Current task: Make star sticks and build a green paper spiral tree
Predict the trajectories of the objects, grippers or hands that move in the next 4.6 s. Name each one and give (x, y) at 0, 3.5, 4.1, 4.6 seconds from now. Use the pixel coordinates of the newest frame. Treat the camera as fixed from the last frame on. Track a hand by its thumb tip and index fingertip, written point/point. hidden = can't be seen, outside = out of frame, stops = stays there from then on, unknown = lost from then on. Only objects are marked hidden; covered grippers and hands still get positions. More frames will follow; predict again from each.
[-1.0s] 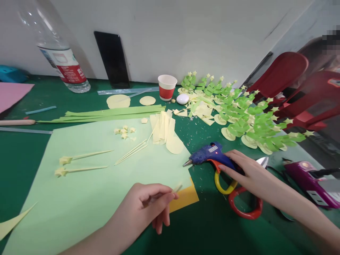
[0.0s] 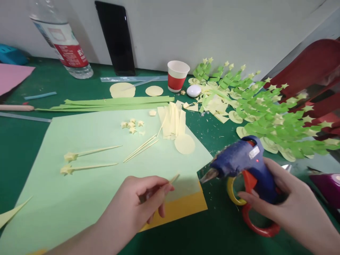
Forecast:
blue hot glue gun: (246, 157) (237, 147) stops
thin yellow paper stick: (170, 183) (179, 186) (177, 190) (177, 189)
small yellow paper star: (132, 130) (132, 130) (132, 130) (166, 118)
left hand: (171, 189)/(174, 199) (177, 189)/(185, 202) (179, 192)/(185, 207) (179, 189)/(184, 206)
right hand: (235, 182)/(245, 170) (244, 160)/(248, 151) (143, 125)/(138, 121) (171, 124)/(168, 123)

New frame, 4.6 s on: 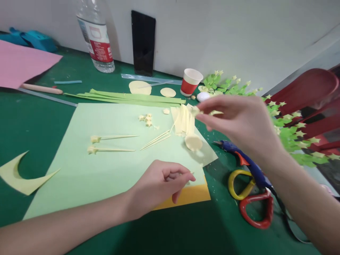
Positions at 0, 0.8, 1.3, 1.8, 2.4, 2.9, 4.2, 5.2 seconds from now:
thin yellow paper stick: (190, 174) (193, 171) (191, 172) (193, 171) (192, 168) (192, 174) (200, 149) (105, 131)
small yellow paper star: (195, 111) (204, 162) (201, 164) (202, 163) (207, 162) (206, 165) (226, 122) (97, 130)
left hand: (193, 174)/(195, 189) (192, 175)/(197, 190) (192, 176)/(194, 193) (192, 175)/(195, 187) (192, 173)/(194, 179) (193, 177)/(196, 183) (199, 187)/(177, 167) (196, 193)/(183, 192)
right hand: (194, 118)/(192, 117) (210, 173)/(203, 164) unknown

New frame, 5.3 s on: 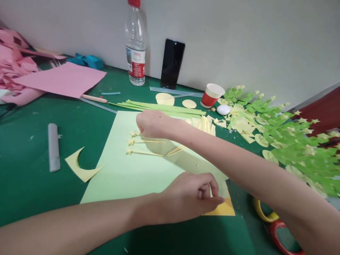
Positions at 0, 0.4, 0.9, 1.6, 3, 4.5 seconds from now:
thin yellow paper stick: hidden hidden hidden hidden (234, 174) (221, 185)
small yellow paper star: hidden hidden (174, 132) (202, 156) hidden (206, 158)
left hand: (225, 202)/(211, 199) (225, 202)/(210, 200) (225, 201)/(210, 200) (185, 143)/(181, 153) (207, 146)/(221, 158) (220, 187)/(225, 203)
right hand: (151, 128)/(144, 135) (157, 121)/(153, 125) (176, 133)/(175, 130) (206, 158)/(200, 154) (226, 177)/(226, 185) (228, 181)/(229, 189)

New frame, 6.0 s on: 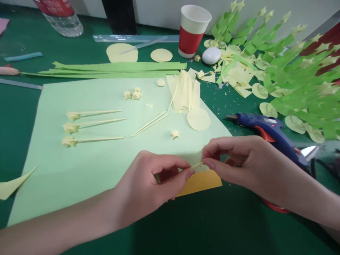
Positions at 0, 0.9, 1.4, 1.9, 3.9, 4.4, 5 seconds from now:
blue hot glue gun: (265, 126) (265, 126) (265, 126) (317, 112) hidden (284, 119) (271, 124)
thin yellow paper stick: (193, 167) (192, 165) (195, 168) (190, 159) (190, 162) stops
left hand: (188, 174)/(195, 186) (189, 169)/(193, 181) (194, 168)/(195, 180) (188, 163)/(194, 175) (191, 166)/(195, 187) (190, 167)/(197, 181) (191, 166)/(194, 182)
right hand: (203, 163)/(205, 175) (225, 145)/(222, 158) (270, 144)/(283, 145) (297, 140)/(307, 128) unknown

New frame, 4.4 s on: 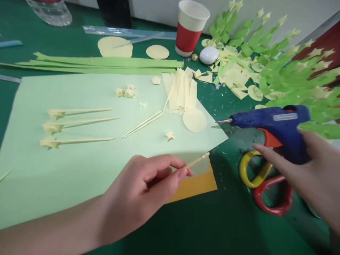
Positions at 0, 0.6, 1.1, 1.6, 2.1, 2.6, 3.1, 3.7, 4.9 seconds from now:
blue hot glue gun: (279, 123) (262, 125) stops
thin yellow paper stick: (187, 166) (186, 169) (177, 161) (171, 151) (172, 173) (169, 170) (171, 170) (171, 170) (182, 164)
small yellow paper star: (169, 136) (169, 136) (177, 133) (216, 133) (213, 135) (208, 140) stops
left hand: (184, 172)/(191, 186) (185, 172)/(188, 188) (177, 165)/(175, 183) (174, 156)/(170, 171) (178, 172)/(177, 182) (174, 170)/(178, 181) (176, 169)/(178, 181) (176, 170)/(176, 183) (185, 166)/(193, 192)
right hand: (248, 142)/(285, 150) (194, 137)/(186, 134) (180, 135)/(171, 136) (210, 152)/(214, 127) (203, 152)/(213, 130) (200, 155)/(209, 134) (202, 155)/(209, 135) (202, 153)/(205, 131) (203, 151)/(210, 131)

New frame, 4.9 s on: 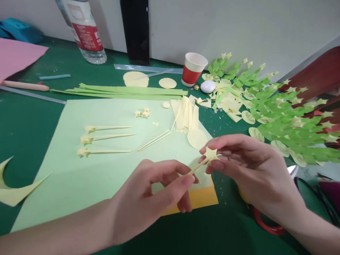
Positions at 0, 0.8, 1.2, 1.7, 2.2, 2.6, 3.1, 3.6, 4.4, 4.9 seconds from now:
thin yellow paper stick: (191, 173) (189, 178) (189, 177) (189, 177) (183, 185) (197, 179) (190, 166) (108, 115) (109, 120) (109, 120)
small yellow paper star: (210, 154) (199, 171) (199, 172) (198, 172) (213, 157) (227, 149) (219, 138) (82, 103) (88, 120) (88, 120)
left hand: (194, 173)/(199, 196) (194, 180)/(196, 209) (193, 182)/(190, 216) (193, 179)/(190, 213) (191, 171)/(204, 205) (201, 187)/(203, 220) (196, 175)/(200, 197) (189, 215)/(194, 227) (187, 217)/(186, 227) (187, 217)/(187, 226)
right hand: (206, 164)/(211, 150) (196, 180)/(200, 171) (197, 182)/(199, 172) (196, 179)/(197, 171) (209, 168)/(213, 153) (219, 160)/(224, 131) (189, 168)/(193, 178) (115, 111)/(111, 120) (113, 115)/(105, 119) (142, 107)/(140, 108)

